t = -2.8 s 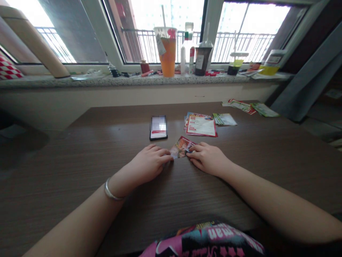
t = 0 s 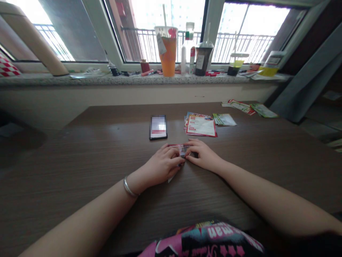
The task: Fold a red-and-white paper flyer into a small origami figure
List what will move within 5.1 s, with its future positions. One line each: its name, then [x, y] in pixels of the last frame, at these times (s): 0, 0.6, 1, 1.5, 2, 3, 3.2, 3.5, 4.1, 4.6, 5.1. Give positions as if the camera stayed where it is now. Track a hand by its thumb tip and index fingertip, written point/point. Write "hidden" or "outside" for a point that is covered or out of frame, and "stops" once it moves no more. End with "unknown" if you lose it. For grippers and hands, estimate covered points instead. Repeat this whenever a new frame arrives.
red-and-white paper flyer: [180, 152] [181, 152] [182, 152] [182, 152] [183, 152] [182, 153] [182, 152] [182, 152] [182, 154] [184, 158] [185, 161]
left hand: [179, 168]/[184, 163] [181, 167]/[185, 163] [180, 168]/[186, 164] [181, 169]/[191, 157] [182, 169]/[192, 160] [181, 170]/[191, 161] [181, 170]/[192, 161] [181, 170]/[191, 161] [180, 165]/[184, 151] [176, 163]/[177, 148] [177, 164]/[179, 148]
right hand: [187, 157]/[186, 158] [187, 157]/[191, 148] [192, 151]/[195, 145] [196, 148]/[199, 142] [199, 145]/[201, 141] [204, 140]/[205, 137] [198, 143]/[202, 136] [200, 142]/[202, 135] [190, 155]/[189, 151] [195, 158]/[196, 154] [197, 159]/[196, 151]

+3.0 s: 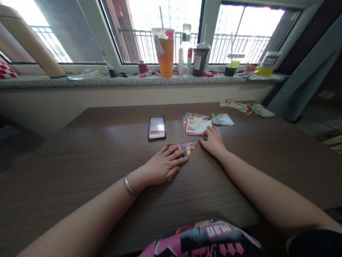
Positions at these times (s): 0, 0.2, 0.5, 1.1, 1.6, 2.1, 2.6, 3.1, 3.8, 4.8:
red-and-white paper flyer: [180, 152] [179, 152] [179, 152] [179, 154] [181, 157] [182, 160] [182, 162] [182, 157] [186, 148] [182, 152]
left hand: [178, 169]/[189, 160] [178, 169]/[189, 160] [178, 168]/[188, 160] [178, 164]/[181, 150] [174, 162]/[175, 148] [174, 163]/[176, 147] [172, 158]/[173, 142] [168, 151]/[170, 142] [175, 161]/[184, 153] [178, 171]/[183, 157]
right hand: [201, 139]/[202, 137] [195, 142]/[199, 136] [198, 141]/[199, 135] [187, 154]/[187, 150] [192, 157]/[193, 153] [194, 158]/[193, 150] [194, 161]/[191, 151] [199, 153]/[194, 148] [199, 160]/[198, 162] [194, 171]/[188, 160]

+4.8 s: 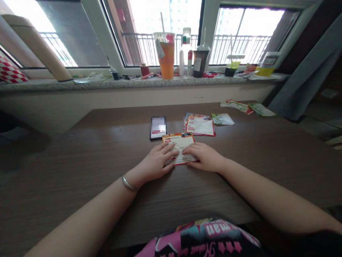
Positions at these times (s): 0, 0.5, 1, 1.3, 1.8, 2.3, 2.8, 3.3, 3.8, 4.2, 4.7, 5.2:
red-and-white paper flyer: [178, 148] [180, 151] [181, 151] [182, 152] [184, 149] [187, 148] [189, 146] [190, 146] stops
left hand: [174, 165]/[179, 153] [175, 168]/[178, 155] [175, 166]/[177, 157] [174, 163]/[176, 159] [174, 161]/[178, 156] [174, 165]/[182, 159] [177, 174]/[185, 155] [178, 175]/[185, 157] stops
right hand: [189, 164]/[183, 155] [190, 168]/[183, 154] [192, 171]/[184, 155] [194, 174]/[184, 155] [195, 164]/[190, 165] [197, 153]/[198, 156] [197, 148]/[198, 149] [197, 145]/[199, 146] [199, 144]/[201, 146] [200, 144]/[201, 146] [188, 152]/[189, 152] [190, 150]/[192, 151]

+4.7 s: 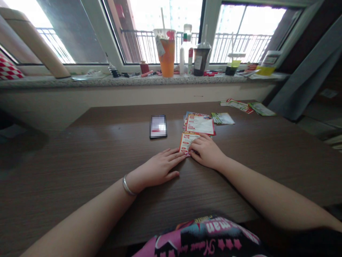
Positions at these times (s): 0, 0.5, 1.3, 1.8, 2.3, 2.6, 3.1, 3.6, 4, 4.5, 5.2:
left hand: [179, 174]/[189, 157] [180, 174]/[188, 157] [180, 170]/[186, 157] [179, 168]/[184, 159] [176, 167]/[182, 161] [177, 165]/[181, 161] [178, 164]/[179, 161] [175, 163]/[179, 163] [172, 162]/[178, 161] [179, 170]/[188, 158] [179, 172]/[184, 165]
right hand: [190, 153]/[191, 152] [192, 150]/[193, 151] [191, 149]/[193, 150] [191, 150]/[193, 150] [191, 149]/[194, 150] [192, 149]/[193, 151] [191, 149]/[193, 151] [191, 150]/[193, 151] [191, 150]/[193, 151] [189, 153]/[190, 148] [191, 150]/[193, 140]

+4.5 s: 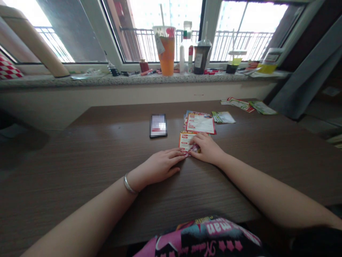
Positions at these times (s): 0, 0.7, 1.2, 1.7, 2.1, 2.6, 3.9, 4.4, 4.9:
red-and-white paper flyer: [189, 142] [185, 143] [185, 143] [183, 141] [183, 141] [183, 141] [184, 143] [183, 146] [181, 147]
left hand: [179, 169]/[189, 157] [179, 172]/[185, 164] [180, 172]/[187, 162] [181, 174]/[187, 158] [179, 174]/[184, 162] [178, 172]/[184, 161] [177, 171]/[181, 169] [180, 172]/[183, 173] [181, 174]/[190, 173]
right hand: [189, 152]/[191, 147] [192, 149]/[194, 139] [195, 145]/[196, 144] [191, 150]/[188, 152] [190, 156]/[185, 157] [189, 159]/[183, 158] [202, 142]/[202, 143] [198, 142]/[201, 140] [193, 149]/[192, 146]

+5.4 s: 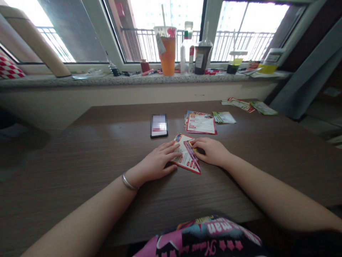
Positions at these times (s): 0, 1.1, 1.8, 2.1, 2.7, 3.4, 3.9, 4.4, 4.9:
red-and-white paper flyer: [184, 153] [179, 150] [177, 151] [178, 153] [177, 154] [177, 154] [177, 154] [178, 153] [179, 151]
left hand: [176, 167]/[183, 156] [180, 166]/[179, 160] [176, 158]/[174, 159] [175, 155]/[176, 153] [173, 155]/[173, 156] [172, 153]/[173, 151] [171, 153]/[171, 151] [171, 155]/[179, 150] [179, 163]/[185, 155]
right hand: [194, 153]/[192, 149] [194, 161]/[187, 151] [195, 160]/[192, 161] [195, 159]/[192, 161] [195, 157]/[191, 159] [192, 158]/[186, 157] [191, 159]/[186, 157] [192, 155]/[188, 153] [193, 154]/[189, 152]

